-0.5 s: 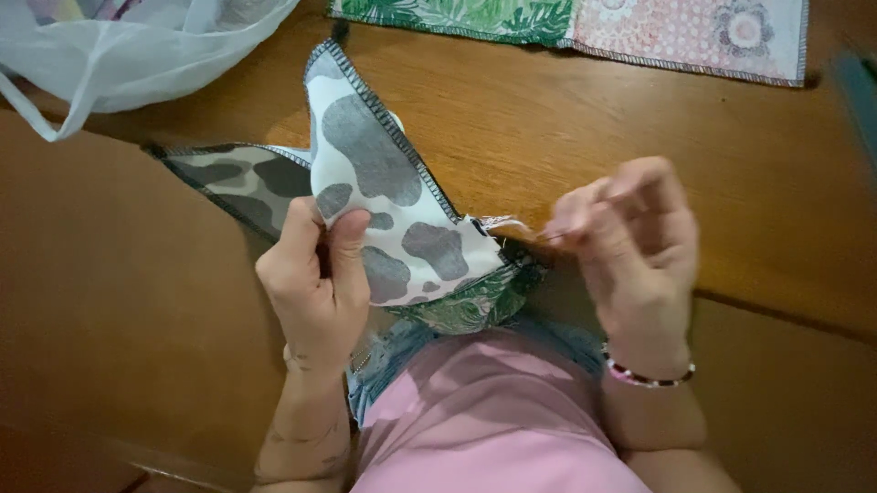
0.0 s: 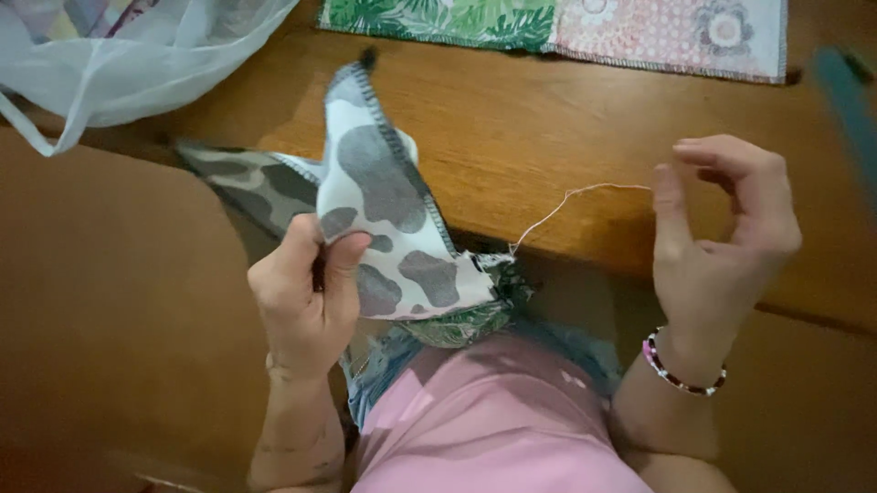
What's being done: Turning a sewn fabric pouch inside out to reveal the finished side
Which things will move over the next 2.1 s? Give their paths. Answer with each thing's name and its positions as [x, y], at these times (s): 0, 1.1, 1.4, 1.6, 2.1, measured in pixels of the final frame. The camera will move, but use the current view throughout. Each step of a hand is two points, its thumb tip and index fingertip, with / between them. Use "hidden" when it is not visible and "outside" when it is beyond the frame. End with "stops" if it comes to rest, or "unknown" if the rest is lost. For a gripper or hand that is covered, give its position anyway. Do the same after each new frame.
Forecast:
cow-print and leaf-print fabric pouch: [395, 240] [428, 320] [471, 330] [520, 322] [488, 321]
left hand: [356, 238]/[337, 262] [346, 288]/[362, 275] [420, 316]/[420, 298] [466, 316]/[446, 318] [430, 288]/[447, 289]
right hand: [671, 160]/[683, 157] [509, 263]/[505, 286] [577, 279]/[543, 280] [602, 308]/[574, 280] [542, 320]/[544, 290]

